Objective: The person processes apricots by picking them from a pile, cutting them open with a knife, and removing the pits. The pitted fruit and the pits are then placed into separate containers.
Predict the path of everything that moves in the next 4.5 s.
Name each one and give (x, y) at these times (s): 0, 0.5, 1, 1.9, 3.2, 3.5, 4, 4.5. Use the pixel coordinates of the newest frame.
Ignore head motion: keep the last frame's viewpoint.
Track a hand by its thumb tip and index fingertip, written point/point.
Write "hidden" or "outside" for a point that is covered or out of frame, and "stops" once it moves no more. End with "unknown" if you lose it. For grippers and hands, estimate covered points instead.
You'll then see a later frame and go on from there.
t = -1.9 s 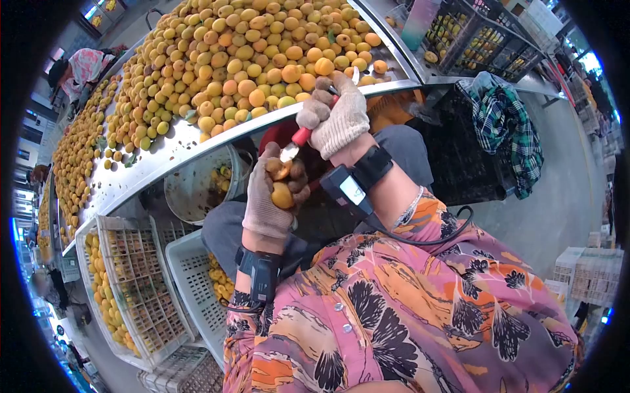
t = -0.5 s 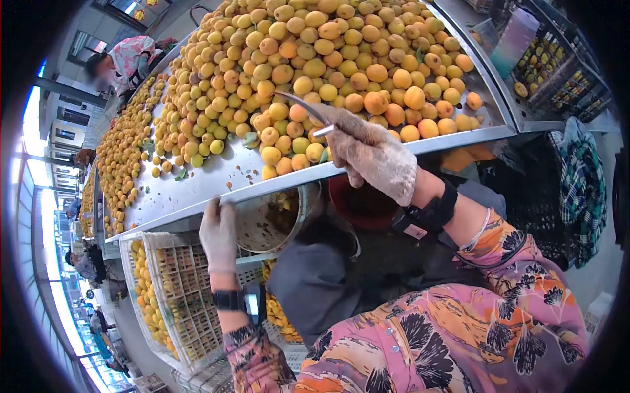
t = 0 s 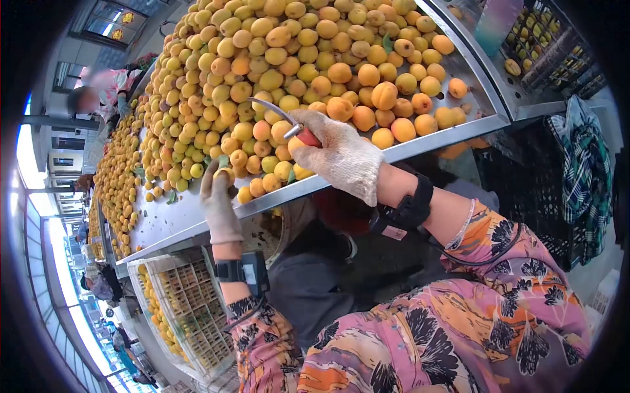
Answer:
red-handled knife with scoop end: (298, 131) (299, 148) (285, 172) (282, 183) (282, 179) (274, 184) (274, 188) (292, 171)
yellow-orange apricot: (225, 177) (297, 157) (249, 183) (226, 188) (201, 188) (210, 189) (203, 190) (251, 182)
left hand: (221, 173)/(220, 163) (254, 150)/(287, 133) (249, 172)/(269, 165) (214, 183)/(249, 159) (235, 172)/(262, 163) (242, 174)/(248, 161) (241, 175)/(244, 161) (290, 174)/(282, 164)
right hand: (294, 150)/(292, 122) (308, 169)/(295, 127) (292, 185)/(281, 146) (269, 194)/(286, 155) (274, 193)/(278, 152) (268, 197)/(266, 160) (270, 203)/(265, 164) (298, 191)/(293, 162)

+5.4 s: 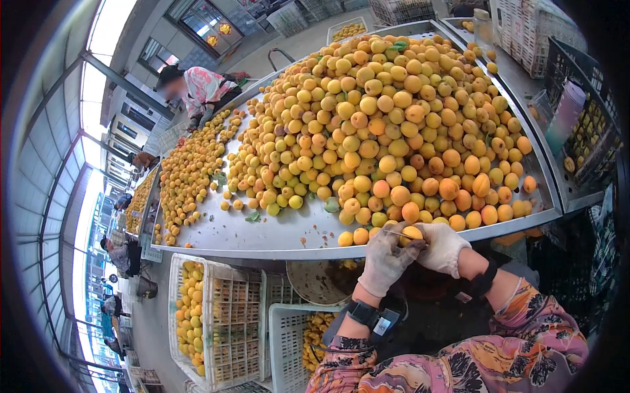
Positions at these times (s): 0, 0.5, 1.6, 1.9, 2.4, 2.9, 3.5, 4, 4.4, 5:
red-handled knife with scoop end: (419, 242) (424, 233) (426, 229) (408, 246) (477, 191) (490, 184) (469, 200) (481, 185) (474, 192) (448, 203)
yellow-orange apricot: (411, 236) (395, 225) (373, 221) (380, 222) (419, 246) (433, 254) (433, 266) (419, 248) (315, 264) hidden
left hand: (418, 247)/(408, 222) (403, 229)/(391, 213) (357, 221)/(378, 206) (361, 225)/(379, 206) (408, 227)/(422, 234) (430, 235)/(433, 237) (432, 261)/(431, 234) (409, 225)/(426, 240) (311, 251)/(316, 253) (346, 236)/(337, 226)
right hand: (413, 249)/(409, 236) (423, 238)/(422, 222) (404, 246)/(412, 227) (396, 258)/(393, 223) (485, 166)/(459, 169) (479, 182)/(466, 191) (471, 179)/(455, 192) (488, 162)/(475, 171) (471, 167)/(458, 174) (442, 204)/(429, 188)

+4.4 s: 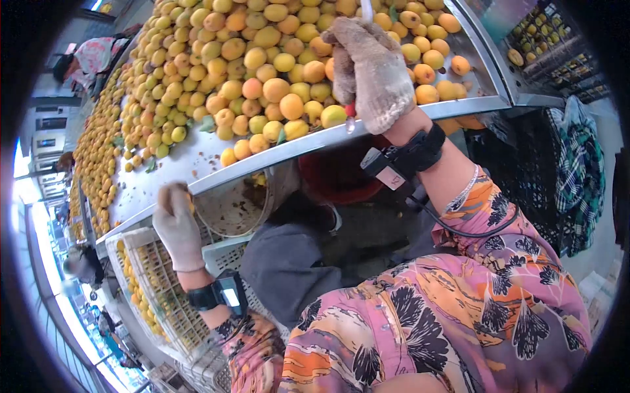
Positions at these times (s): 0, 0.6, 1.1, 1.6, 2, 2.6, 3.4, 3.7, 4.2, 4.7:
red-handled knife with scoop end: (358, 59) (319, 81) (292, 99) (284, 152) (282, 157) (278, 152) (281, 169) (281, 168) (295, 177) (298, 175)
yellow apricot: (228, 157) (214, 155) (204, 149) (238, 154) (243, 153) (246, 149) (244, 157) (249, 157) (282, 169) (289, 174)
left hand: (177, 189)/(186, 189) (224, 155)/(217, 146) (194, 150)/(204, 135) (206, 150)/(245, 133) (206, 152)/(248, 134) (231, 153)/(243, 131) (221, 158)/(249, 135) (234, 158)/(249, 134) (289, 166)/(278, 153) (299, 175)/(290, 159)
right hand: (344, 25)/(326, 39) (306, 83)/(286, 68) (283, 110)/(263, 88) (277, 170)/(269, 122) (275, 172)/(269, 131) (274, 169)/(274, 136) (277, 182)/(273, 141) (277, 180)/(269, 137) (299, 189)/(293, 164) (305, 186)/(296, 177)

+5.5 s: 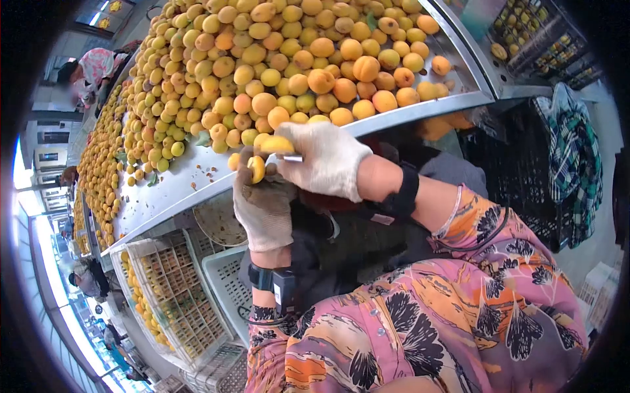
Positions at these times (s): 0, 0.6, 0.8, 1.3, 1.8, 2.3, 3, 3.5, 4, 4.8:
red-handled knife with scoop end: (291, 157) (343, 96) (348, 98) (358, 77) (357, 77) (361, 79) (340, 102) (330, 85) (322, 88) (288, 114)
yellow apricot: (258, 168) (291, 177) (308, 175) (310, 180) (319, 177) (319, 176) (326, 186) (292, 168) hidden hidden
orange blushed apricot: (234, 161) (234, 161) (234, 161) (234, 161) (234, 161) (234, 161) (234, 161) (234, 161) (234, 161) (212, 155)
left hand: (257, 168)/(256, 144) (267, 164)/(291, 151) (290, 175)/(302, 148) (301, 169)/(299, 148) (282, 150)/(322, 157) (287, 144)/(324, 163) (294, 147)/(330, 173) (279, 147)/(296, 146) (218, 246)/(212, 244) (206, 153)/(215, 149)
right hand: (283, 166)/(280, 152) (320, 64)/(300, 82) (341, 50)/(310, 73) (326, 68)/(305, 90) (316, 81)/(310, 96) (323, 77)/(312, 89) (332, 61)/(320, 89) (294, 70)/(299, 85) (288, 98)/(299, 103) (279, 124)/(273, 105)

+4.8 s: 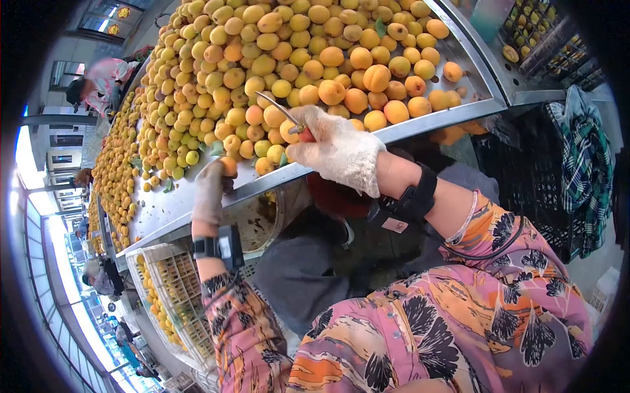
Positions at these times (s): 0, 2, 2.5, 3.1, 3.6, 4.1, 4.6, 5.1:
red-handled knife with scoop end: (300, 129) (294, 261) (281, 284) (298, 305) (307, 303) (301, 306) (309, 297) (313, 300)
orange blushed apricot: (227, 166) hidden hidden (247, 312) (258, 335) (258, 333) (276, 327) (283, 319)
left hand: (221, 164)/(229, 159) (257, 290)/(258, 282) (251, 276)/(269, 265) (224, 291)/(241, 264) (231, 309)/(256, 271) (239, 307)/(260, 263) (266, 304)/(278, 270) (266, 297)/(283, 266)
right hand: (292, 140)/(285, 120) (276, 264)/(275, 247) (289, 290)/(287, 285) (281, 323)/(288, 268) (289, 316)/(294, 274) (293, 316)/(286, 271) (301, 311)/(290, 269) (309, 309)/(293, 270)

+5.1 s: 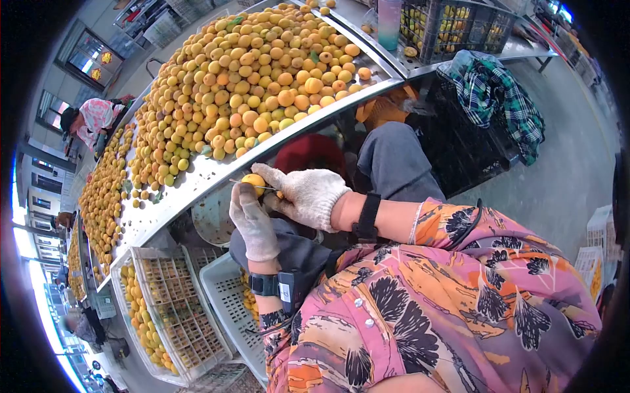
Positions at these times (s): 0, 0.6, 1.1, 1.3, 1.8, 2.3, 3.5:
red-handled knife with scoop end: (277, 193) (293, 190) (294, 180) (300, 170) (330, 139) (317, 123) (273, 110)
orange blushed apricot: (253, 185) (284, 189) (264, 193) (255, 194) (255, 190) (283, 196) (301, 184)
left hand: (242, 182)/(255, 177) (288, 193)/(285, 185) (254, 191)/(264, 172) (243, 190)/(254, 171) (254, 192)/(255, 174) (254, 176)/(293, 175) (299, 169)/(300, 157)
right hand: (274, 201)/(262, 166) (292, 204)/(290, 198) (289, 208)/(294, 207) (292, 191)/(294, 187) (307, 133)/(315, 136) (307, 87)/(293, 97) (261, 115)/(254, 116)

